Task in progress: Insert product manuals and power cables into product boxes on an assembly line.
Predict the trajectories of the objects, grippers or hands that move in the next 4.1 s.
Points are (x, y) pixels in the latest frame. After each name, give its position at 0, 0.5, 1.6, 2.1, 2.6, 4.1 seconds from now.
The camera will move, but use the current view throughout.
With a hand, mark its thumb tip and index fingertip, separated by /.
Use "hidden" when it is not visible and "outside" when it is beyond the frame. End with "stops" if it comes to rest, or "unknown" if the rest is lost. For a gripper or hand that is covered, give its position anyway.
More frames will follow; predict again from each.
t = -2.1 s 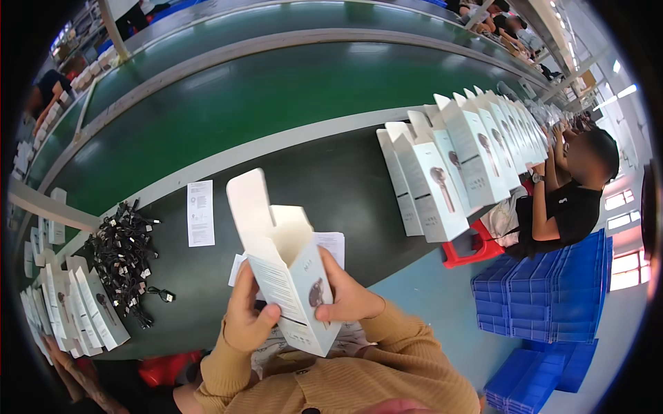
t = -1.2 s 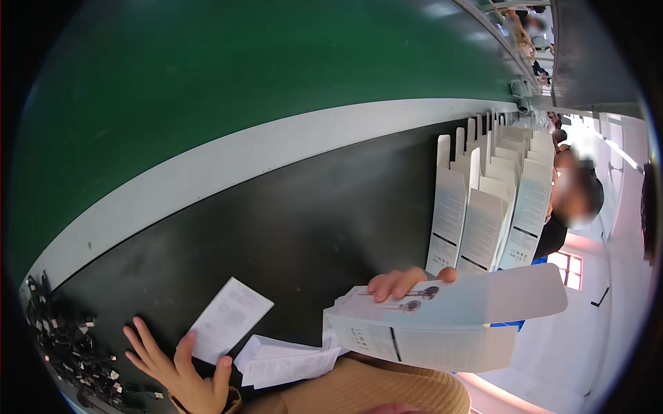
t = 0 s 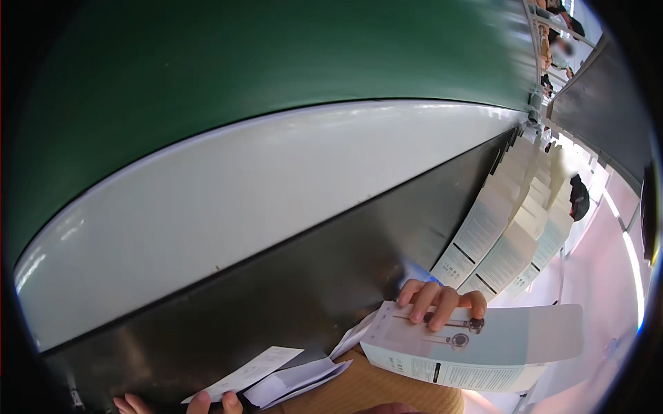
white product box: (466, 347) (438, 351) outside outside hidden (379, 408)
black USB cable: outside outside outside (136, 405) outside outside
left hand: (233, 391)/(198, 386) (239, 394)/(190, 401) outside outside unknown
right hand: (471, 340)/(479, 313) (457, 364)/(474, 339) outside/(152, 406) (135, 383)/(117, 370) outside (362, 413)/outside

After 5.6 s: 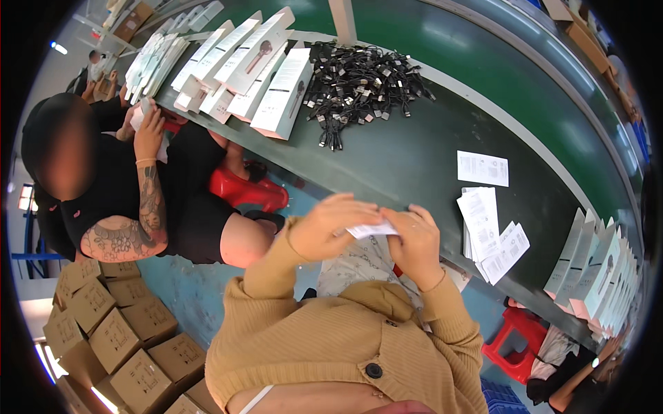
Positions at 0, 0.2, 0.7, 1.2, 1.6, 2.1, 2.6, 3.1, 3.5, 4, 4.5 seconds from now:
white product box: (282, 93) (290, 82) (306, 137) (420, 247) (424, 248) (404, 245) (395, 229) (400, 252) (419, 261) (554, 232) (566, 248)
white paper manual: (372, 229) (429, 223) (479, 272) (494, 281) (489, 237) (449, 224) (381, 236) hidden hidden hidden hidden
black USB cable: hidden hidden hidden hidden hidden (436, 97) (426, 92) (466, 234) (415, 264) hidden hidden
left hand: (352, 226)/(371, 211) (306, 113)/(282, 88) (320, 194)/(301, 142) (383, 295)/(399, 237) (387, 291)/(401, 232) (380, 287)/(393, 229) (373, 283)/(378, 224) (375, 283)/(382, 234) (402, 298)/(416, 233) (502, 263)/(506, 218) (451, 222)/(456, 187)
right hand: (395, 226)/(390, 208) (425, 237)/(427, 230) (487, 287)/(491, 280) (518, 291)/(517, 280) (515, 248)/(507, 243) (444, 235)/(442, 212) (430, 94)/(434, 88) (517, 240)/(521, 213) (462, 329)/(479, 273) (509, 281)/(549, 261) (539, 271)/(561, 266)

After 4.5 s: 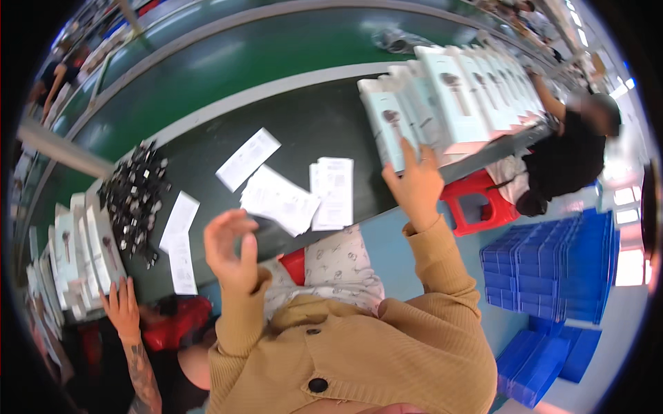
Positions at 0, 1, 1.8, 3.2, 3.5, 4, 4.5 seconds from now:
white product box: (390, 124) (408, 117) (391, 126) stops
white product box: (105, 248) (105, 248) (105, 248) (174, 266) (225, 261) (231, 273) (202, 271)
white paper manual: (182, 263) (172, 290) (272, 274) (274, 206) (239, 235) (191, 277) (205, 278)
left hand: (250, 231)/(227, 205) (204, 292)/(162, 274) (270, 270)/(272, 248) (193, 286)/(168, 252) (252, 302)/(211, 254) (266, 310)/(226, 259) (250, 310)/(207, 270)
right hand: (393, 165)/(408, 139) (421, 152)/(434, 130) (315, 272)/(299, 229) (331, 193)/(325, 183) (317, 197)/(300, 189) (227, 260)/(218, 242) (174, 175)/(184, 167)

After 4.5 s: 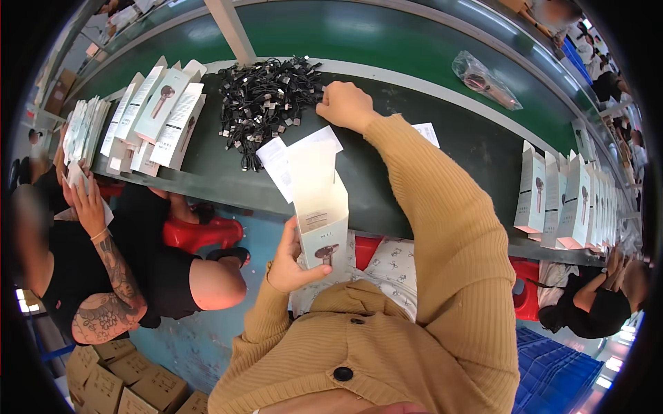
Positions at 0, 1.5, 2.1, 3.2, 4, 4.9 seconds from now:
white product box: (320, 212) (441, 188) (542, 178) (542, 191) stops
white product box: (178, 127) (178, 127) (178, 127) (208, 144) (334, 196) (300, 241)
white paper manual: (322, 141) (322, 141) (322, 141) (342, 149) hidden hidden
white paper manual: (276, 166) (276, 166) (276, 166) (331, 188) (456, 181) (288, 238)
left hand: (330, 271)/(306, 212) (382, 268)/(386, 199) (229, 203)/(209, 181) (216, 170)/(190, 154) (317, 255)/(305, 202) (310, 289)/(298, 246)
right hand: (317, 107)/(329, 107) (438, 262)/(473, 217) (534, 202)/(551, 185) (330, 225)/(329, 202) (493, 209)/(497, 196) (299, 143)/(314, 141)

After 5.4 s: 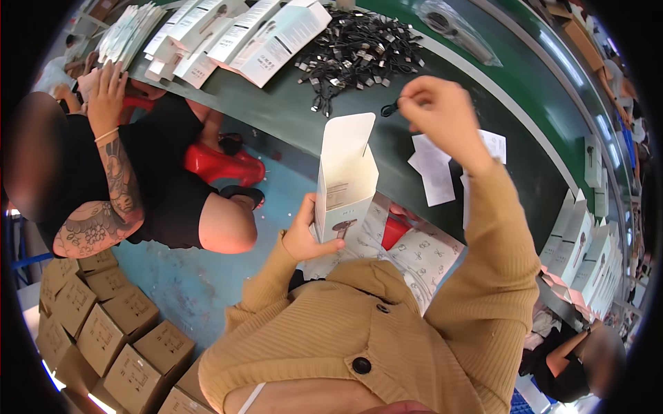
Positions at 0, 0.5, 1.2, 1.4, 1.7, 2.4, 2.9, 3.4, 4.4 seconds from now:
white product box: (346, 189) (405, 224) (557, 229) (556, 219) (560, 234) stops
white product box: (282, 40) (282, 40) (282, 40) (282, 40) (282, 40) (285, 26) (413, 190) (383, 196) (414, 223)
white paper manual: (338, 194) (392, 222) hidden hidden hidden hidden hidden hidden hidden
white paper manual: hidden hidden hidden hidden (447, 155) (474, 159) (507, 199) (375, 189) hidden
black USB cable: (393, 107) (396, 232) hidden hidden hidden hidden hidden hidden hidden
left hand: (343, 244)/(329, 198) (381, 265)/(381, 208) (427, 221)/(426, 149) (345, 138)/(327, 90) (302, 109)/(289, 77) (289, 80)/(255, 41) (371, 240)/(379, 183) (360, 256)/(362, 192) (381, 269)/(390, 204)
right hand: (403, 103)/(405, 100) (441, 265)/(452, 236) (535, 249)/(556, 241) (538, 242)/(554, 232) (526, 238)/(535, 228) (498, 192)/(502, 178) (541, 223)/(543, 210) (481, 104)/(477, 84) (478, 249)/(479, 227)

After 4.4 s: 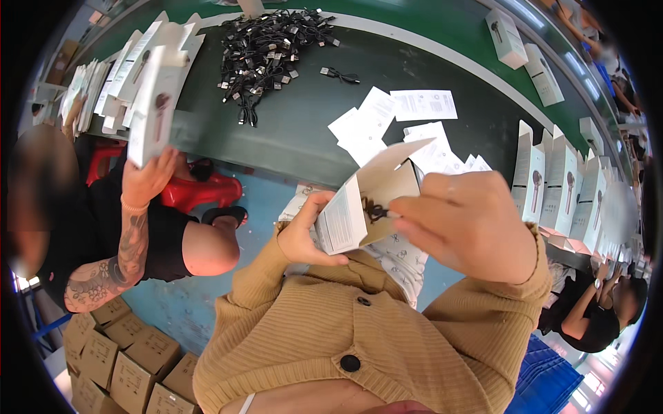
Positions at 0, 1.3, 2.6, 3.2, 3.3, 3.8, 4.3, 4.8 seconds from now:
white product box: (363, 207) (516, 164) (515, 180) stops
white product box: (179, 68) (179, 68) (267, 153) (342, 211) (342, 212) (322, 202) (326, 190) (366, 205)
white paper manual: hidden hidden (379, 166) (395, 202) (380, 200) (344, 180) (325, 197) hidden
black USB cable: (340, 76) (340, 76) (340, 76) (340, 76) (340, 76) (340, 76) (343, 73) (372, 223)
left hand: (342, 262)/(336, 193) (441, 243)/(460, 208) (290, 203)/(248, 145) (332, 254)/(326, 188) (330, 256)/(325, 192) (318, 254)/(314, 190) (333, 246)/(321, 182) (358, 261)/(350, 185)
right hand: (415, 224)/(403, 200) (500, 194)/(518, 184) (386, 197)/(385, 186) (443, 196)/(431, 185) (417, 199)/(401, 190) (375, 172)/(363, 159) (356, 77)/(361, 70) (400, 243)/(396, 214)

